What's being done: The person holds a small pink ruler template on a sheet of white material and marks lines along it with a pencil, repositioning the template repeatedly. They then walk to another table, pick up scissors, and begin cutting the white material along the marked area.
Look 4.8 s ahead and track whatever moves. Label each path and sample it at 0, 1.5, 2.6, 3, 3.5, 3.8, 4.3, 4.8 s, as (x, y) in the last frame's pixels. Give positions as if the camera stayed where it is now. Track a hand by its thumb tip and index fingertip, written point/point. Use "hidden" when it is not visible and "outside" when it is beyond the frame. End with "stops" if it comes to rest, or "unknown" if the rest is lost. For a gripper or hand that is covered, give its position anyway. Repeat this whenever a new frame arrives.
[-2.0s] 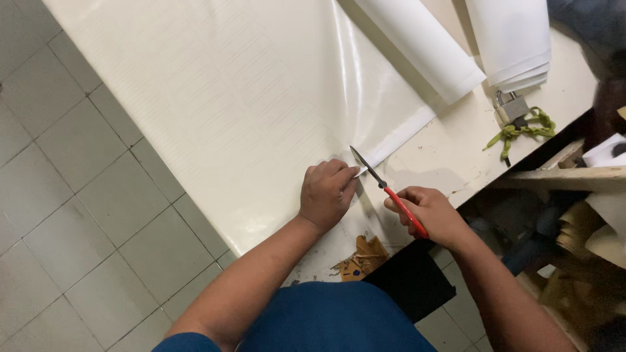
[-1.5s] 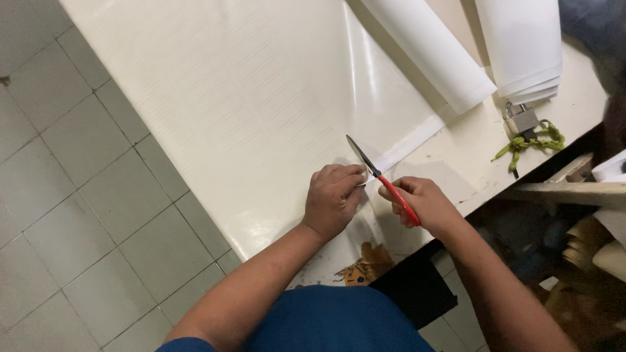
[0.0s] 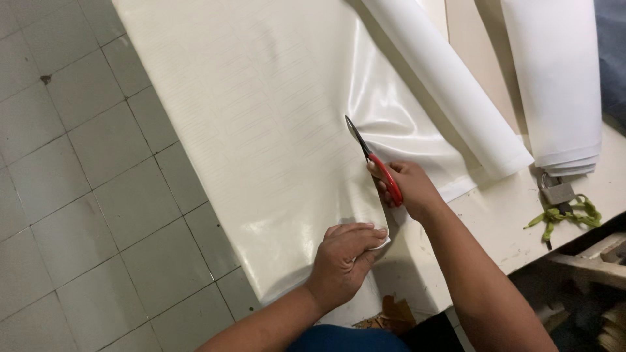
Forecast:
red-handled scissors: (371, 156) (340, 94) (328, 70) (355, 189) (365, 179) (407, 176) (429, 186) (426, 212)
glossy white sheet of material: (284, 127) (275, 122) (274, 128) (305, 106) stops
left hand: (374, 253)/(382, 241) (359, 279)/(362, 275) (368, 286)/(375, 277) (310, 262)/(302, 232) (310, 254)/(310, 223) (252, 266)/(260, 246) (189, 208)/(197, 194) (280, 139)/(297, 127)
right hand: (369, 162)/(379, 181) (335, 95)/(347, 117) (319, 68)/(331, 92) (357, 202)/(365, 180) (365, 189)/(373, 166) (393, 184)/(417, 164) (412, 193)/(437, 193) (404, 214)/(433, 218)

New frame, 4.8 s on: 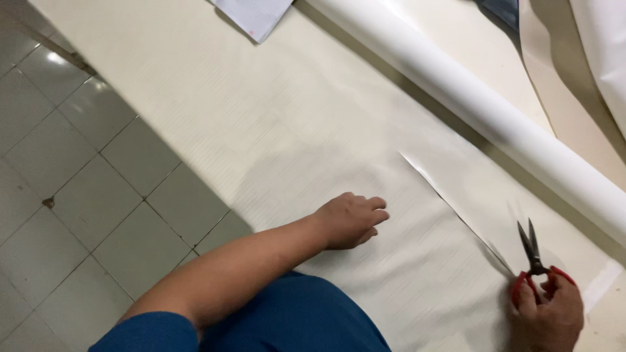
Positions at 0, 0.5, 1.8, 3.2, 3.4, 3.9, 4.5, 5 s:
red-handled scissors: (537, 268) (469, 249) (423, 195) (379, 143) (369, 132) (344, 104) (340, 97) (437, 186)
glossy white sheet of material: (323, 137) (316, 138) (305, 116) (264, 94) (260, 90) (254, 85) (243, 85) (178, 34)
left hand: (372, 234)/(385, 217) (413, 224)/(419, 218) (416, 237)/(424, 236) (428, 255)/(432, 256) (428, 261)/(431, 262) (440, 279)/(444, 277) (450, 275)/(452, 269) (288, 228)/(292, 209)
right hand: (516, 274)/(543, 270) (474, 259)/(466, 258) (431, 202)/(427, 208) (385, 150)/(385, 161) (375, 139)/(375, 150) (344, 109)/(355, 124) (341, 104)/(352, 120) (429, 204)/(433, 198)

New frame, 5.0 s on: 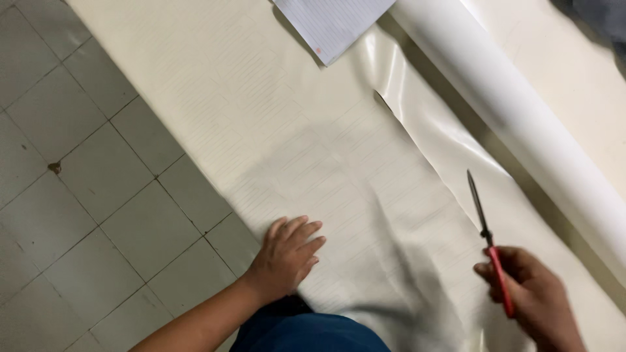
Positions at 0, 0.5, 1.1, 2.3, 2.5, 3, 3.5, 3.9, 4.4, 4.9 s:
red-handled scissors: (489, 242) (344, 173) (363, 113) (268, 1) (266, 14) (250, 55) (139, 0) outside outside outside
glossy white sheet of material: (293, 147) (293, 147) (293, 147) (293, 147) (293, 147) (293, 147) (293, 147) (225, 56) (226, 60) (225, 55)
open lined notebook: (331, 20) (331, 20) (331, 20) (331, 20) (331, 20) outside outside stops
left hand: (318, 261)/(325, 241) (265, 232)/(269, 206) (88, 132)/(98, 117) outside outside outside outside outside outside outside
right hand: (478, 261)/(480, 251) (336, 193)/(356, 181) (352, 103)/(377, 107) outside/(279, 4) (264, 3)/(275, 20) (240, 34)/(244, 55) outside outside outside outside

